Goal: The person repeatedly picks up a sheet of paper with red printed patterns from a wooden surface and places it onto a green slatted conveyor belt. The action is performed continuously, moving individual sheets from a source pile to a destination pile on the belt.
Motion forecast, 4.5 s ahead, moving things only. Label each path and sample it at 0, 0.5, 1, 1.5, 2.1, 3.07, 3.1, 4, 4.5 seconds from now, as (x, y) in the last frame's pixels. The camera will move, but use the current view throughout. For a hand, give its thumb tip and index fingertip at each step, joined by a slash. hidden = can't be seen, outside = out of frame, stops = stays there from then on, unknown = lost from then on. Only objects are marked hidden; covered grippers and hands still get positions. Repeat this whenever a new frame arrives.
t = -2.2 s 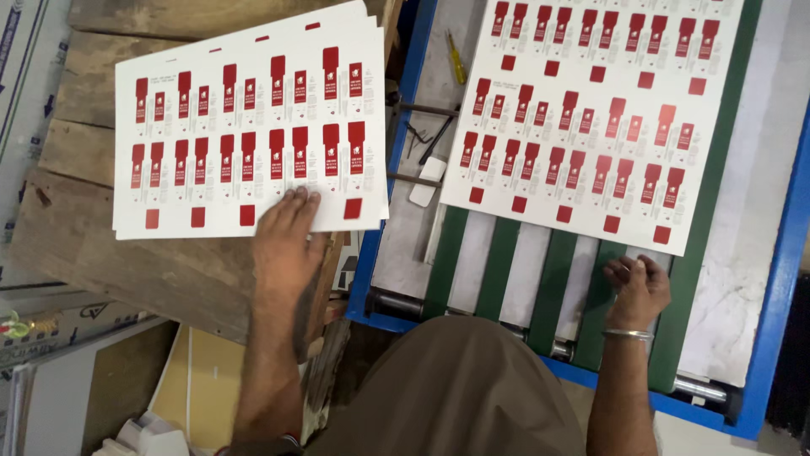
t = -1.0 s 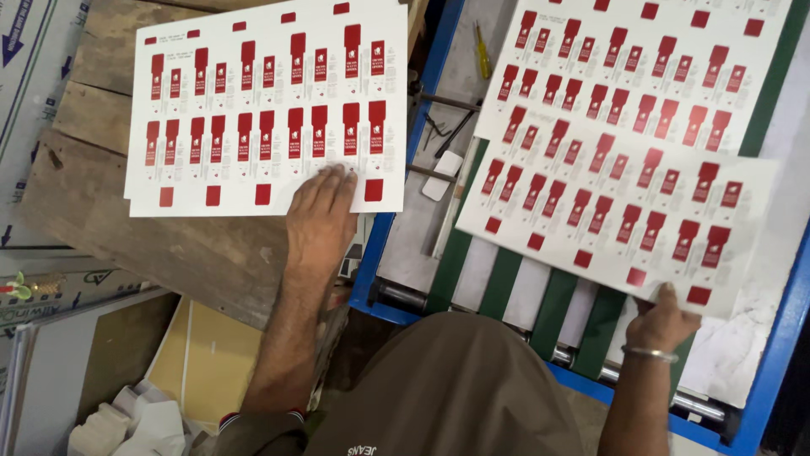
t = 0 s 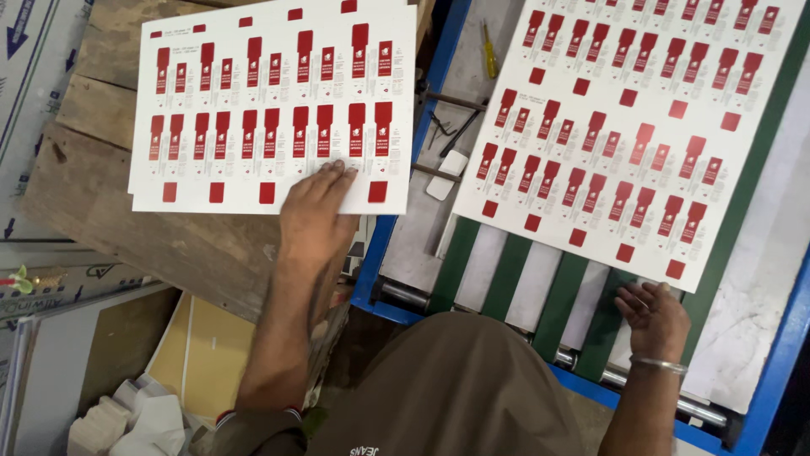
white sheet with red print: (272, 111) (369, 152) (603, 191) (622, 217) (602, 200) (646, 68) stops
white sheet with red print: hidden (264, 108) (264, 108) (264, 108) (274, 111) (383, 144) (400, 150) (596, 225) (593, 213)
white sheet with red print: hidden hidden hidden hidden hidden (209, 99) (209, 99) (209, 99) (278, 114)
left hand: (344, 202)/(350, 170) (485, 262)/(476, 210) (388, 171)/(393, 157) (384, 199)/(376, 144) (362, 208)/(361, 173) (438, 238)/(445, 201) (458, 245)/(465, 210) (358, 201)/(355, 170) (350, 195)/(357, 173)
right hand: (669, 283)/(646, 282) (492, 224)/(497, 193) (689, 268)/(711, 251) (677, 292)/(701, 274) (666, 270)/(679, 256) (505, 255)/(497, 225) (492, 255)/(486, 222) (643, 296)/(658, 281) (637, 279)/(651, 262)

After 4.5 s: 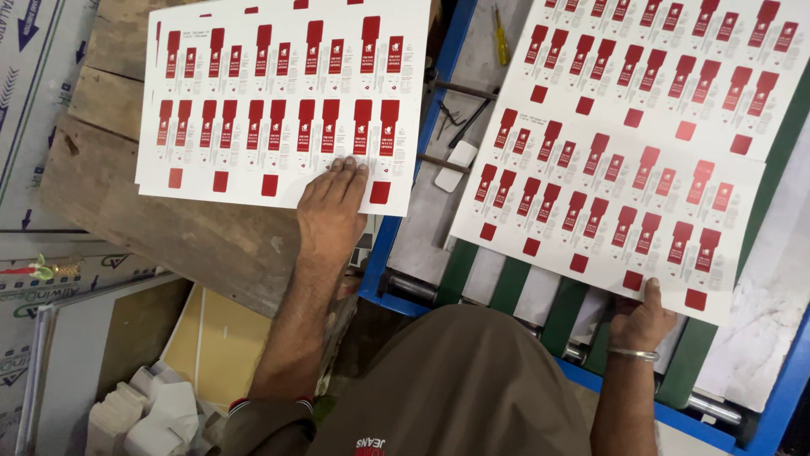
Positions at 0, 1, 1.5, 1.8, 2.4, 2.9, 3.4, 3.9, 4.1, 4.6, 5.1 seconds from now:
white sheet with red print: (607, 210) (667, 69) (667, 69) (667, 69) (667, 69) (667, 69) (667, 69) (667, 69) (667, 69) hidden hidden
white sheet with red print: (281, 106) (400, 148) (630, 185) (611, 231) (603, 218) (612, 187) (617, 160) (634, 133) (638, 120) (698, 61) (698, 61)
white sheet with red print: hidden (273, 102) (273, 102) (273, 102) (273, 102) (273, 102) (270, 105) (273, 105) (268, 106) (415, 134) (649, 172)
left hand: (355, 189)/(362, 167) (494, 264)/(493, 221) (370, 189)/(352, 150) (364, 185)/(355, 160) (355, 185)/(355, 165) (362, 194)/(353, 168) (351, 202)/(346, 167) (322, 201)/(324, 164) (310, 194)/(313, 160) (487, 247)/(486, 200) (367, 193)/(360, 158)
right hand: (652, 279)/(668, 261) (506, 232)/(500, 210) (698, 274)/(717, 254) (679, 315)/(697, 309) (670, 298)/(682, 283) (664, 280)/(659, 272) (663, 251)/(653, 250) (573, 208)/(599, 184) (578, 199)/(603, 176) (505, 216)/(509, 192) (695, 254)/(716, 233)

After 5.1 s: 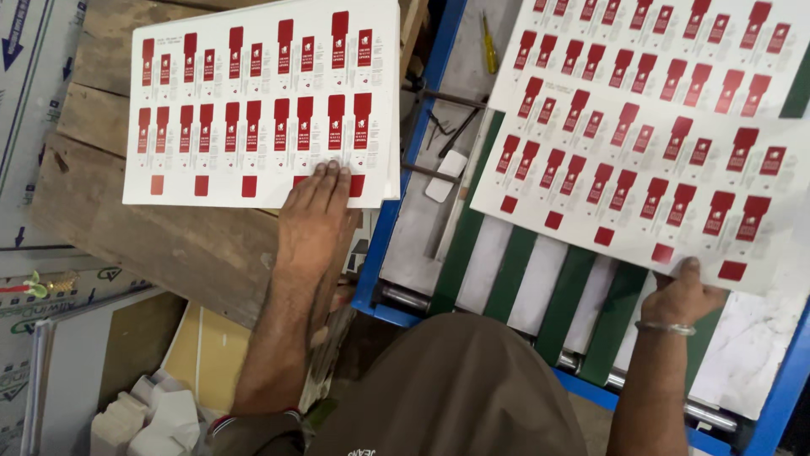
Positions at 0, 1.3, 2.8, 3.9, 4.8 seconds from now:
white sheet with red print: (637, 180) (626, 51) (626, 51) (626, 51) hidden
white sheet with red print: (259, 108) (348, 137) (598, 203) (607, 69) (607, 69)
white sheet with red print: hidden (181, 113) (255, 118) (475, 175) (579, 236)
left hand: (352, 205)/(344, 171) (435, 241)/(442, 206) (351, 219)/(347, 184) (405, 238)/(387, 191) (344, 202)/(340, 176)
right hand: (687, 261)/(709, 239) (499, 251)/(492, 221) (660, 277)/(662, 263) (604, 239)/(629, 209) (661, 313)/(673, 298)

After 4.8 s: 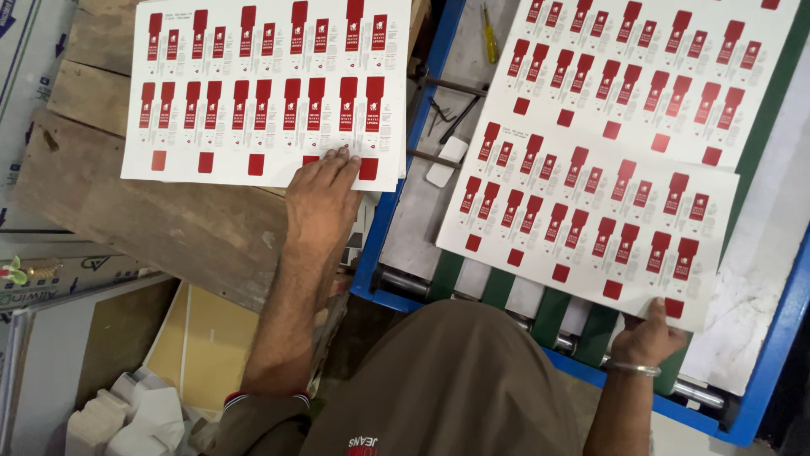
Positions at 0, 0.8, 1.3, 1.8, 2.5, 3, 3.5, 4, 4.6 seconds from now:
white sheet with red print: (589, 219) (642, 35) (642, 35) (642, 35) (642, 35) (642, 35) (642, 35) (642, 35) hidden
white sheet with red print: (266, 91) (241, 94) (426, 154) (607, 182) (613, 196) (601, 188) (607, 164) (643, 40) (643, 40)
white sheet with red print: hidden hidden (249, 79) (249, 79) (249, 79) (249, 79) (267, 82) (286, 84) (614, 131)
left hand: (357, 184)/(354, 158) (324, 169)/(325, 138) (416, 327)/(432, 285) (390, 334)/(390, 292) (326, 183)/(321, 167) (338, 176)/(329, 146) (334, 180)/(332, 152) (332, 172)/(333, 142) (369, 183)/(346, 137)
right hand: (658, 298)/(669, 284) (608, 294)/(603, 286) (533, 251)/(529, 236) (667, 273)/(683, 256) (666, 277)/(685, 256) (657, 271)/(667, 250) (649, 247)/(649, 236) (562, 222)/(552, 204) (650, 223)/(687, 201)

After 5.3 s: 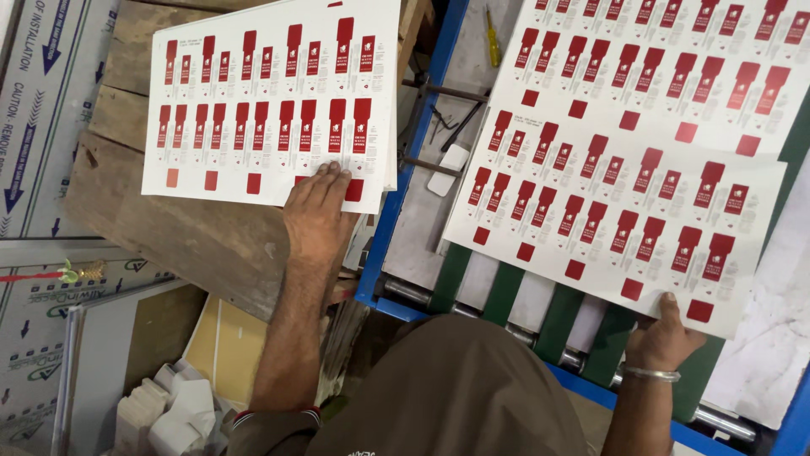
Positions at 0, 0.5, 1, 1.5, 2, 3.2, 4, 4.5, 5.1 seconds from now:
white sheet with red print: (614, 219) (611, 197) (658, 33) (658, 33) (658, 33) (658, 33) (658, 33) hidden hidden
white sheet with red print: (266, 109) (263, 109) (244, 120) (347, 146) (600, 160) (596, 191) (679, 19) stops
white sheet with red print: hidden hidden hidden (171, 105) (171, 105) (261, 115) (381, 137) (596, 158) (593, 210)
left hand: (350, 198)/(344, 173) (340, 206)/(341, 175) (338, 219)/(339, 180) (469, 245)/(474, 209) (371, 211)/(343, 166) (345, 209)/(346, 176) (457, 247)/(457, 210) (370, 207)/(347, 163) (345, 197)/(347, 171)
right hand: (666, 295)/(693, 277) (665, 262)/(678, 247) (642, 266)/(635, 260) (497, 242)/(486, 212) (696, 249)/(725, 219) (699, 280)/(675, 270) (497, 255)/(486, 229) (673, 255)/(702, 230) (666, 303)/(686, 283)

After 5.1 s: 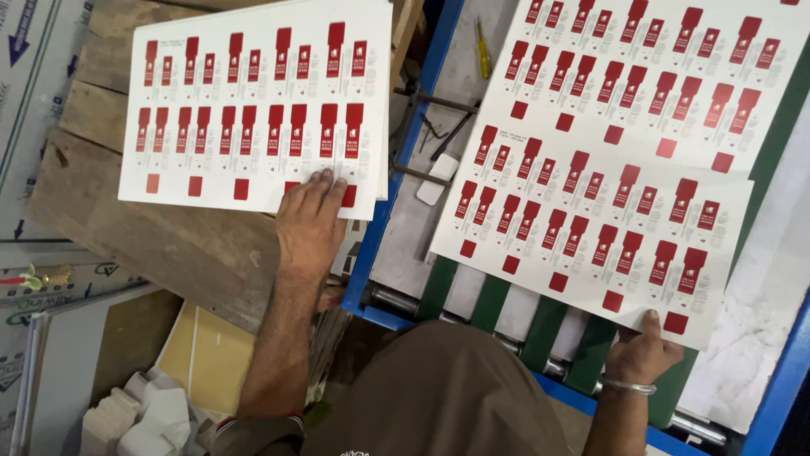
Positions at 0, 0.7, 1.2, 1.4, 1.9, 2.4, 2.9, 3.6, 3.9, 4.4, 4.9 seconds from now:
white sheet with red print: (591, 232) (609, 196) (650, 64) (650, 64) (650, 64) (650, 64) (650, 64) (650, 64) (650, 64) hidden hidden
white sheet with red print: (253, 111) (254, 119) (260, 118) (275, 119) (485, 175) (606, 224) (596, 216) (617, 174) stops
white sheet with red print: hidden hidden hidden hidden (251, 112) (251, 112) (251, 112) (256, 116) (364, 157) (568, 186) (589, 239)
left hand: (337, 206)/(340, 180) (341, 217)/(327, 181) (317, 216)/(323, 180) (325, 207)/(335, 171) (426, 241)/(405, 188) (342, 205)/(345, 182) (341, 213)/(342, 188) (309, 205)/(318, 169) (453, 260)/(460, 222) (362, 216)/(346, 172) (339, 203)/(346, 181)
right hand: (650, 312)/(669, 292) (660, 294)/(651, 286) (650, 270)/(644, 269) (591, 257)/(579, 246) (585, 247)/(601, 221) (660, 306)/(678, 286) (654, 289)/(670, 273) (604, 280)/(595, 273) (485, 269)/(478, 238) (666, 271)/(688, 246) (662, 324)/(680, 307)

